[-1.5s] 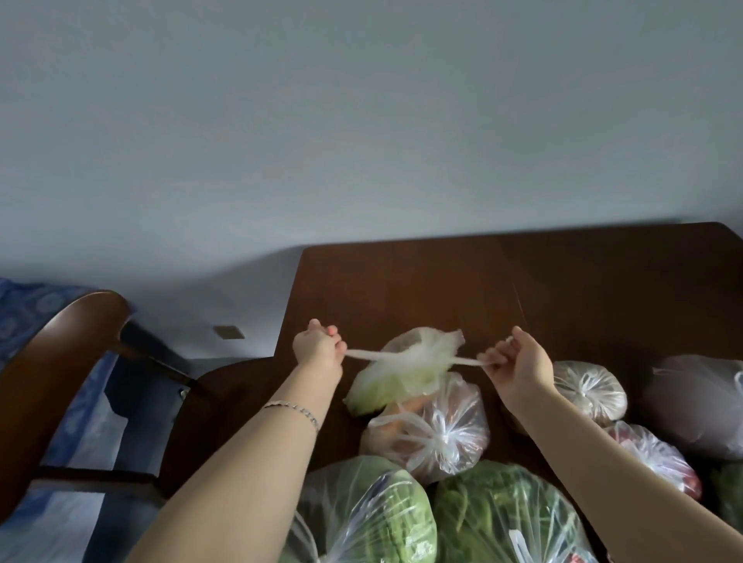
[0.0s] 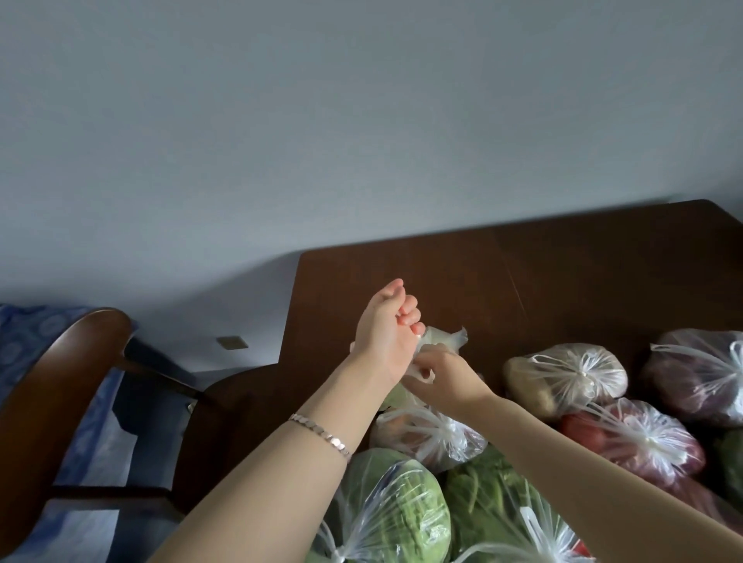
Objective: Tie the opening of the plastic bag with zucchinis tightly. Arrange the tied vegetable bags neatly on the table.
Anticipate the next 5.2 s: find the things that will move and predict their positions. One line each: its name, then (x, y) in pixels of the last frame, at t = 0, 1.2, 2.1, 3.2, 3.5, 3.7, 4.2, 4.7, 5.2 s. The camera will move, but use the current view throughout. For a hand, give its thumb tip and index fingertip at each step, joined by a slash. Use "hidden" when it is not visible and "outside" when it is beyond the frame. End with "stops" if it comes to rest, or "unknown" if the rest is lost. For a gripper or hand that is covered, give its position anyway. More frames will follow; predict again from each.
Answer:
bag of pale green zucchini: (425, 352) (414, 369) (413, 373) (429, 371) (424, 370) (405, 369) (318, 294) (318, 282) (316, 275)
bag of carrots: (427, 435) (427, 435) (427, 435) (427, 435) (440, 425) (429, 421) (405, 315) (353, 274) (361, 274)
left hand: (403, 291)/(409, 277) (416, 348)/(411, 352) (394, 367)/(403, 374) (425, 371)/(423, 366) (420, 375)/(398, 359) (379, 343)/(369, 349) (308, 260)/(303, 268) (325, 240)/(315, 240) (326, 322)/(306, 298)
right hand: (401, 372)/(424, 384) (421, 358)/(413, 344) (423, 375)/(420, 370) (453, 406)/(453, 396) (440, 452)/(434, 411) (433, 421)/(434, 396) (403, 293)/(409, 300) (345, 249)/(351, 259) (363, 301)/(383, 285)

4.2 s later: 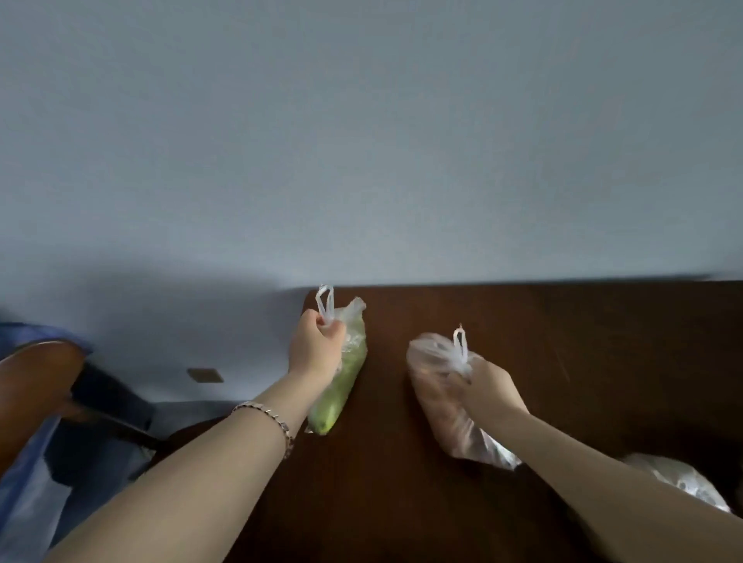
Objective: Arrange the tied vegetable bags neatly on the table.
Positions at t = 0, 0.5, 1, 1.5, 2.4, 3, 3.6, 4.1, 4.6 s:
bag of pale green zucchini: (342, 366) (337, 342) (332, 329) stops
bag of carrots: (453, 404) (378, 332) (385, 331) stops
bag of cabbages: (0, 0) (0, 0) (0, 0) (0, 0) outside (320, 490) (318, 470) (211, 444) (211, 444)
bag of leafy greens and red chilies: outside outside outside outside outside (449, 525) (442, 482) (439, 478) (436, 460)
left hand: (334, 319)/(327, 330) (352, 291)/(338, 288) (340, 391)/(316, 356) outside/(428, 562) outside (293, 434)/(295, 470) (357, 538)/(329, 460) (435, 547)/(418, 450) (704, 559)/(690, 490)
right hand: (451, 373)/(455, 381) (371, 300)/(378, 314) (389, 368)/(411, 346) (472, 561)/(458, 555) outside (443, 446)/(443, 454) (431, 505)/(487, 497) (504, 547)/(508, 551) outside

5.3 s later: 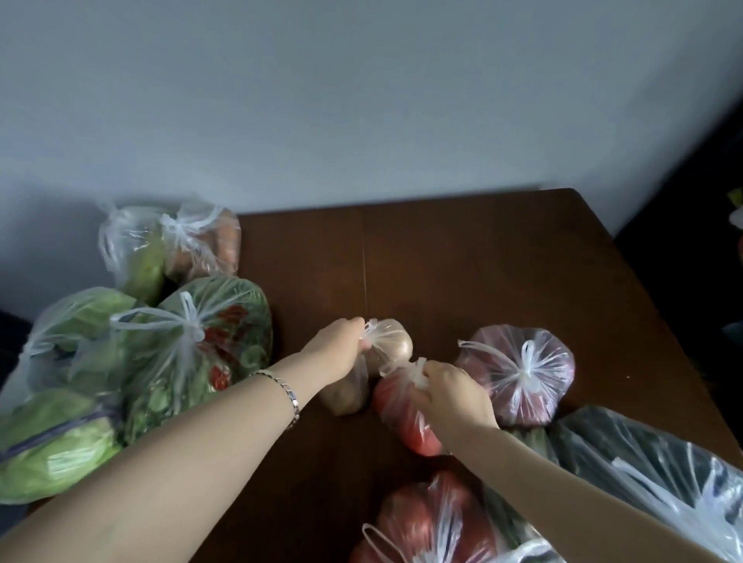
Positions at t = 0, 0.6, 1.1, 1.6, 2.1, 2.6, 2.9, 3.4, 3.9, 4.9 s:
bag of potatoes: (369, 360) (275, 239) (261, 225) (248, 229) (252, 235) stops
small bag of red peppers: (410, 406) (319, 242) (301, 227) stops
bag of red onions: (518, 373) (518, 373) (518, 373) (518, 373) (518, 373) (506, 369) (462, 376) (364, 304) (359, 255) (350, 237)
bag of cucumbers: (528, 511) (528, 511) (528, 511) (528, 511) (528, 511) (528, 511) (549, 531) (448, 314) (420, 278) (403, 232)
left hand: (364, 336)/(357, 342) (267, 212)/(256, 219) (278, 242)/(264, 207) (270, 271)/(274, 241) (468, 377)/(469, 366) (515, 371)/(499, 363) (453, 358)/(447, 362) (356, 271)/(354, 277) (387, 281)/(372, 252) (406, 385)/(396, 375)
right hand: (413, 381)/(425, 392) (326, 230)/(329, 233) (309, 236)/(334, 232) (294, 282)/(288, 284) (556, 401)/(563, 410) (525, 521)/(573, 507) (544, 439)/(527, 408) (418, 256)/(435, 246) (414, 303)/(442, 267) (441, 359)/(433, 353)

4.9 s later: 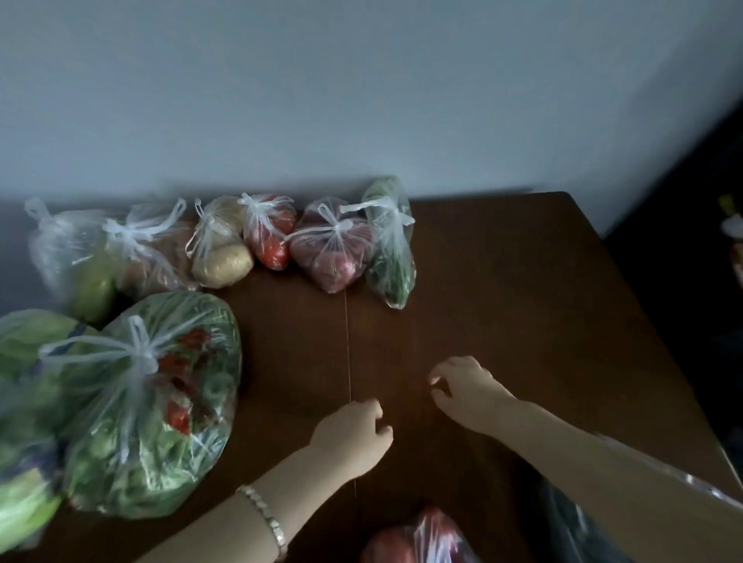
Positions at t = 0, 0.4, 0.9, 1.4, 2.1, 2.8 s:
large bag of tomatoes: (420, 540) (420, 540) outside (324, 453) (294, 370) (290, 356)
large bag of dark eggplants: (615, 511) (615, 511) (642, 552) (563, 535) (411, 403) (411, 387)
left hand: (393, 420)/(381, 404) outside/(402, 545) outside (338, 467)/(332, 499) (286, 370)/(272, 361) (295, 425)/(295, 373)
right hand: (431, 387)/(423, 378) (541, 496)/(560, 454) outside/(669, 528) (570, 499)/(577, 498) (401, 376)/(435, 350) (385, 441)/(448, 388)

